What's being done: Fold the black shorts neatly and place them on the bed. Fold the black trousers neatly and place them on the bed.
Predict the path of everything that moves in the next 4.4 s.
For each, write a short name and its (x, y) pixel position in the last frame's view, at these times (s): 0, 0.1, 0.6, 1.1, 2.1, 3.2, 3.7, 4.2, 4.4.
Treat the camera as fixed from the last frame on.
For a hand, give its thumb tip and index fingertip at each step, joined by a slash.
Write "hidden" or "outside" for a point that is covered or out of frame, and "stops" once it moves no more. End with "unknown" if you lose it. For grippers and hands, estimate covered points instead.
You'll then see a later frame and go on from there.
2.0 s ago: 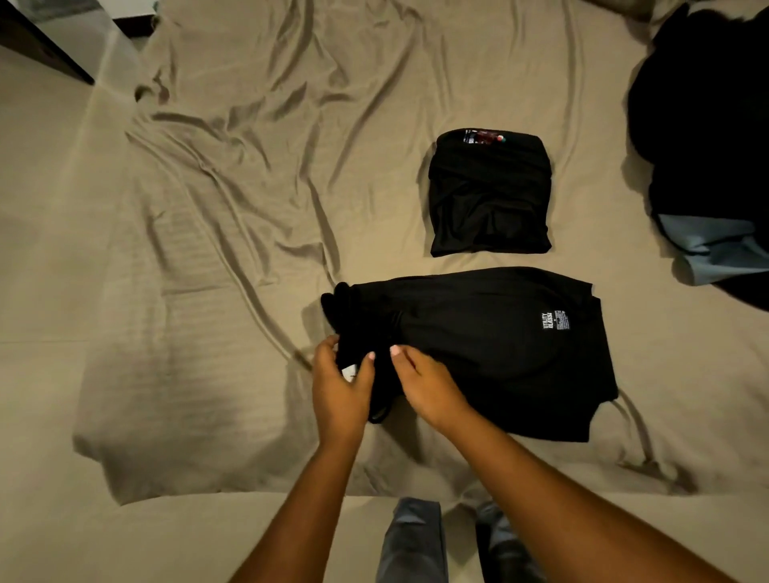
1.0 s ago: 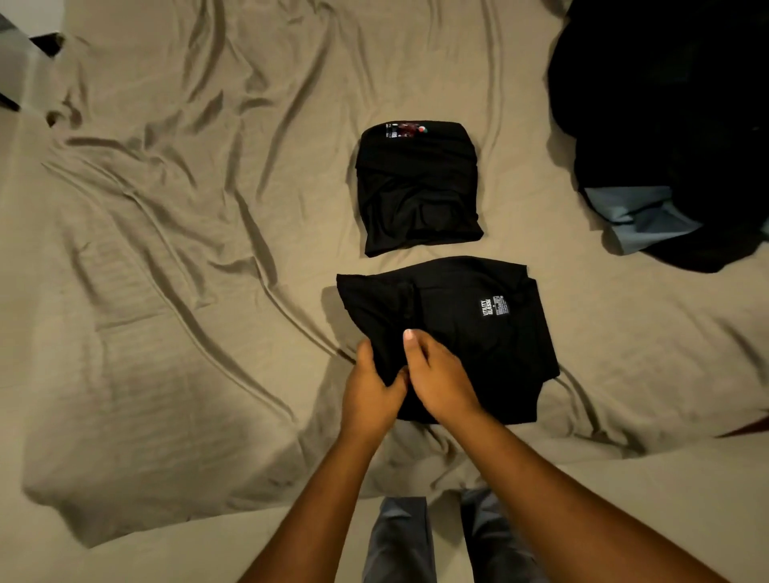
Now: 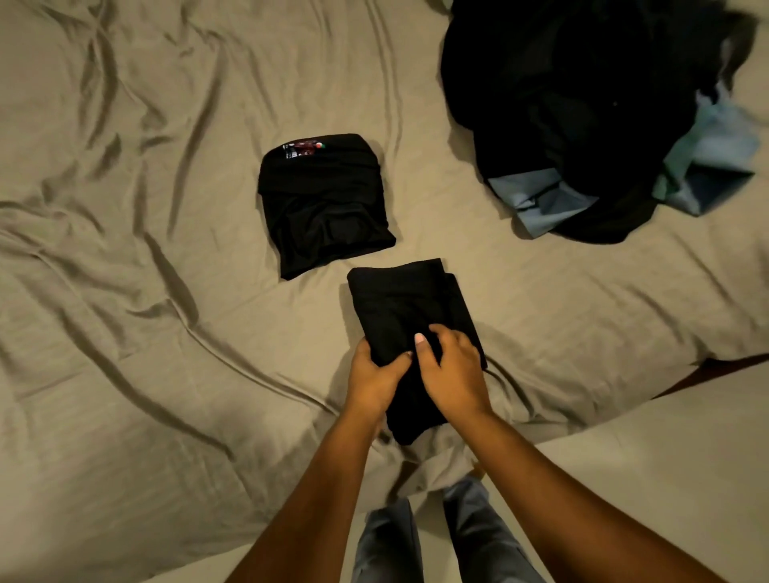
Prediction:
black shorts: (411, 337) (414, 335) (414, 349) (358, 328) (311, 309) stops
black trousers: hidden hidden hidden hidden (633, 30) outside (690, 205) outside hidden
left hand: (410, 352)/(393, 337) (425, 354)/(403, 335) (416, 344)/(401, 333) (332, 317)/(332, 277) (554, 202)/(521, 150) (720, 174)/(736, 208) (578, 153)/(606, 194) outside unknown
right hand: (421, 337)/(434, 325) (425, 338)/(442, 324) (427, 330)/(442, 322) (356, 342)/(373, 329) (591, 188)/(625, 165) outside/(689, 87) (653, 312)/(596, 286) outside unknown

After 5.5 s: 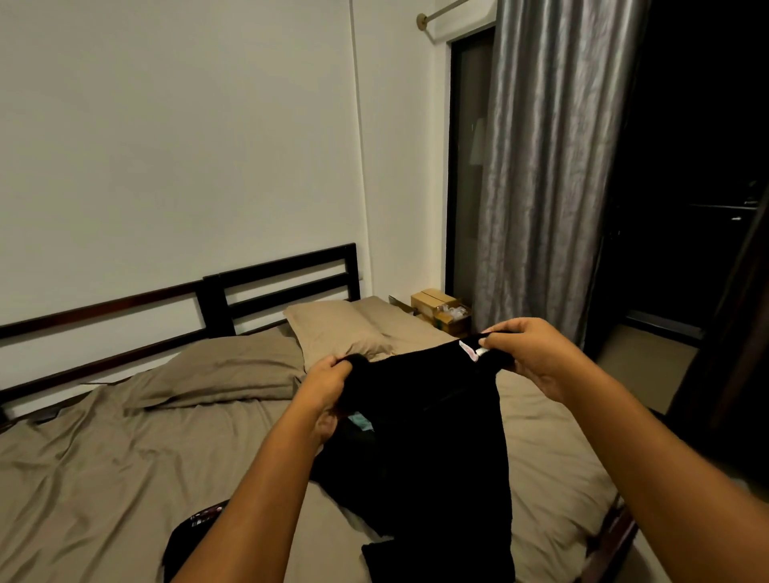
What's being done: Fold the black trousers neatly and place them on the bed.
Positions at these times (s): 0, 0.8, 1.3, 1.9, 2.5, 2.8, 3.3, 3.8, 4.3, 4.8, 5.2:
black trousers: (439, 457) (452, 446) (452, 439) (442, 415) (442, 355) (476, 330) (539, 257) (611, 289) (619, 300) (636, 291) (638, 292)
left hand: (355, 368)/(365, 365) (367, 352)/(369, 342) (372, 380)/(378, 367) (383, 326)/(386, 311) (354, 257)/(377, 259) (408, 236)/(408, 229) (441, 79)/(436, 80) (486, 107)/(483, 123) (673, 44)/(643, 74) (641, 125)/(610, 119) (588, 141)/(574, 147)
right hand: (484, 345)/(481, 343) (503, 353)/(505, 352) (535, 317)/(525, 319) (561, 304)/(549, 287) (566, 226)/(561, 220) (603, 145)/(600, 143) outside outside (649, 80)/(626, 87) (673, 67)/(636, 74) (696, 78)/(661, 84)

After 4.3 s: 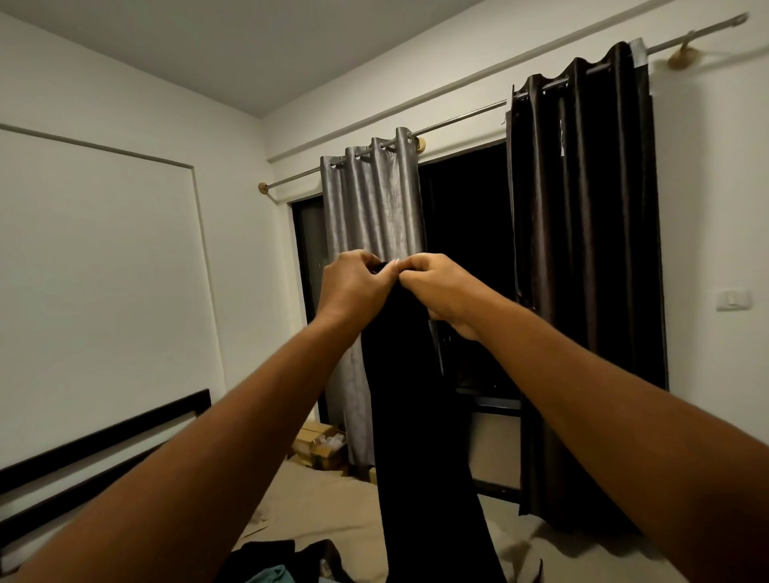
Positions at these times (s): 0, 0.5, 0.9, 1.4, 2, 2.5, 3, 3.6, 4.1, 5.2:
black trousers: (421, 433) (428, 423) (431, 423) (423, 433) (413, 445) (398, 469) (368, 502) (364, 470) outside outside
left hand: (400, 258)/(392, 271) (398, 303)/(382, 297) (370, 315)/(364, 316) (375, 337)/(373, 317) (379, 317)/(360, 327) (395, 315)/(385, 329) (361, 315)/(339, 326) (144, 472)/(149, 503) unknown
right hand: (396, 276)/(385, 278) (405, 270)/(386, 274) (422, 273)/(404, 277) (418, 278)/(401, 280) (411, 288)/(399, 283) (400, 316)/(392, 315) (414, 513)/(395, 501) (352, 407)/(360, 414) outside unknown

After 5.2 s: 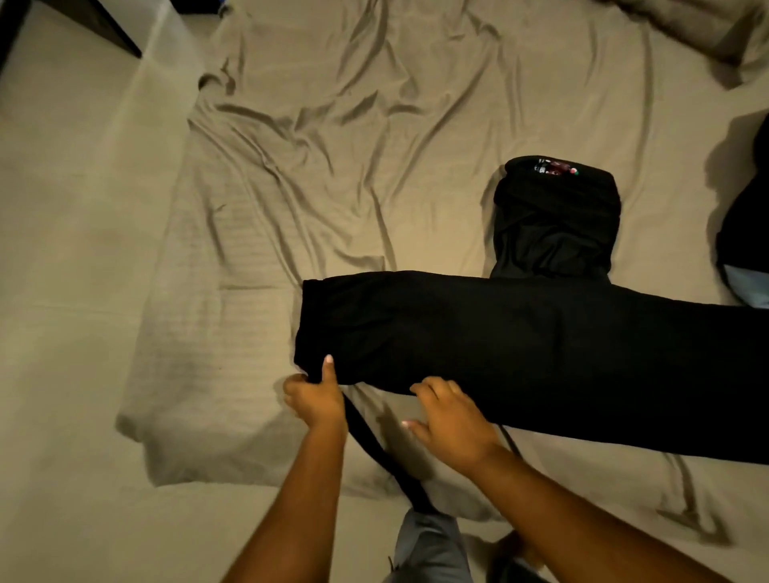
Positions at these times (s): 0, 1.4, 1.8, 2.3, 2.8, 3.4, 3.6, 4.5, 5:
black trousers: (541, 355) (532, 357) (538, 356) (598, 361) (608, 364) (601, 361) (587, 360) (596, 366) (565, 359)
left hand: (334, 355)/(314, 382) (313, 349)/(323, 365) (336, 336)/(317, 332) (415, 352)/(383, 331) (396, 345)/(391, 350) (398, 328)/(401, 299) (368, 329)/(363, 308) (389, 346)/(365, 356) (331, 335)/(321, 337)
right hand: (403, 421)/(411, 385) (457, 329)/(442, 298) (404, 340)/(411, 311) (464, 307)/(451, 306) (485, 302)/(453, 310) (427, 295)/(391, 310) (409, 324)/(377, 349) (514, 347)/(518, 316) (440, 354)/(438, 310)

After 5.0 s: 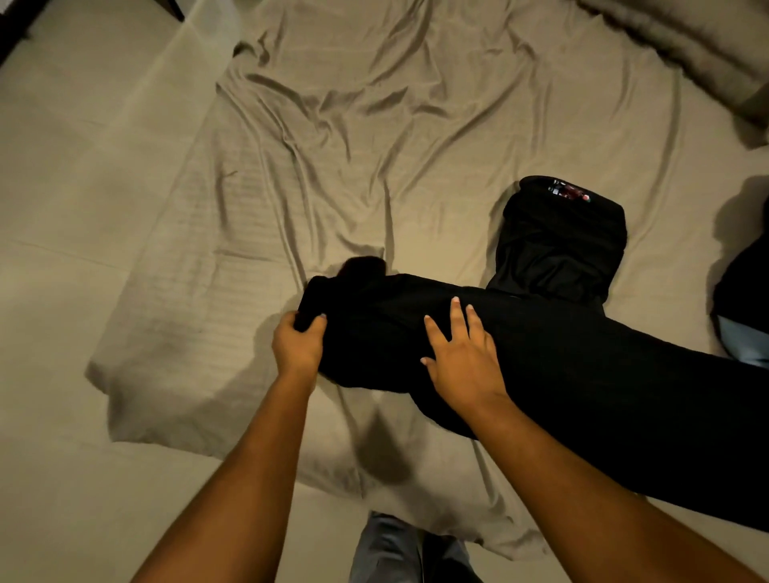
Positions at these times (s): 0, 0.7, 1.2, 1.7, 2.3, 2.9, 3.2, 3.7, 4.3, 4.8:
black trousers: (547, 379) (533, 374) (569, 386) (581, 397) (588, 397) (664, 425) (646, 423) (647, 422) (650, 420) (715, 434)
left hand: (318, 317)/(308, 317) (282, 315)/(275, 319) (421, 383)/(443, 321) (397, 341)/(364, 330) (389, 338)/(388, 311) (588, 390)/(584, 325) (519, 352)/(494, 312) (510, 299)/(516, 297) (520, 388)/(478, 376) (606, 404)/(581, 350)
right hand: (424, 354)/(430, 310) (397, 397)/(399, 350) (434, 308)/(422, 315) (449, 348)/(476, 339) (406, 370)/(429, 328) (603, 372)/(559, 365) (576, 394)/(571, 387) (587, 418)/(585, 409) (523, 417)/(565, 350) (625, 370)/(608, 348)

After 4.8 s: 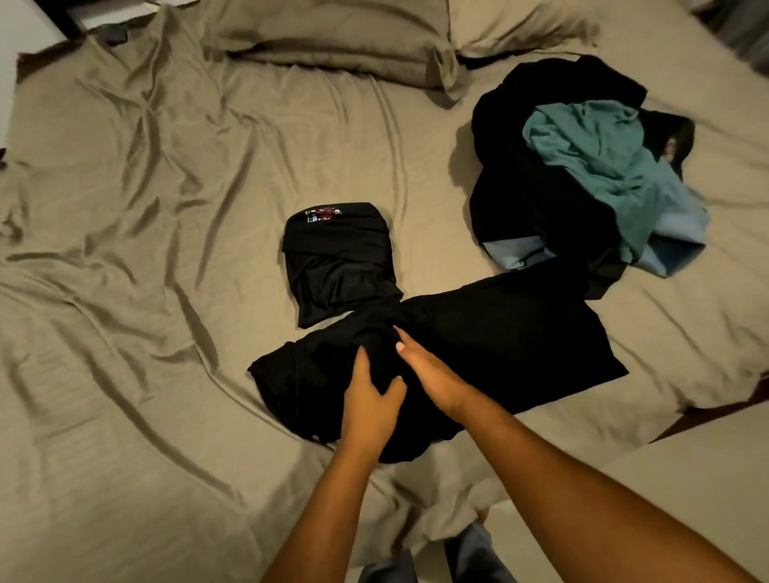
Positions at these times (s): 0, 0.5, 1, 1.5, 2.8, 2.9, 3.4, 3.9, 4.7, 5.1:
black trousers: (481, 349) (514, 346) (517, 341) (519, 342) (521, 340) (519, 344) (538, 372) (536, 372) (540, 372) (534, 366)
left hand: (399, 375)/(368, 341) (478, 344)/(446, 312) (460, 353)/(421, 363) (457, 352)/(433, 349) (464, 343)/(452, 339) (468, 335)/(450, 329) (512, 363)/(469, 362) (542, 394)/(510, 388) (519, 408)/(499, 405) (533, 369)/(506, 366)
right hand: (393, 341)/(390, 326) (516, 341)/(517, 333) (501, 358)/(507, 338) (467, 399)/(466, 347) (488, 385)/(461, 350) (496, 386)/(466, 347) (592, 417)/(574, 378) (562, 368)/(583, 353) (532, 265)/(527, 269) (550, 355)/(573, 351)

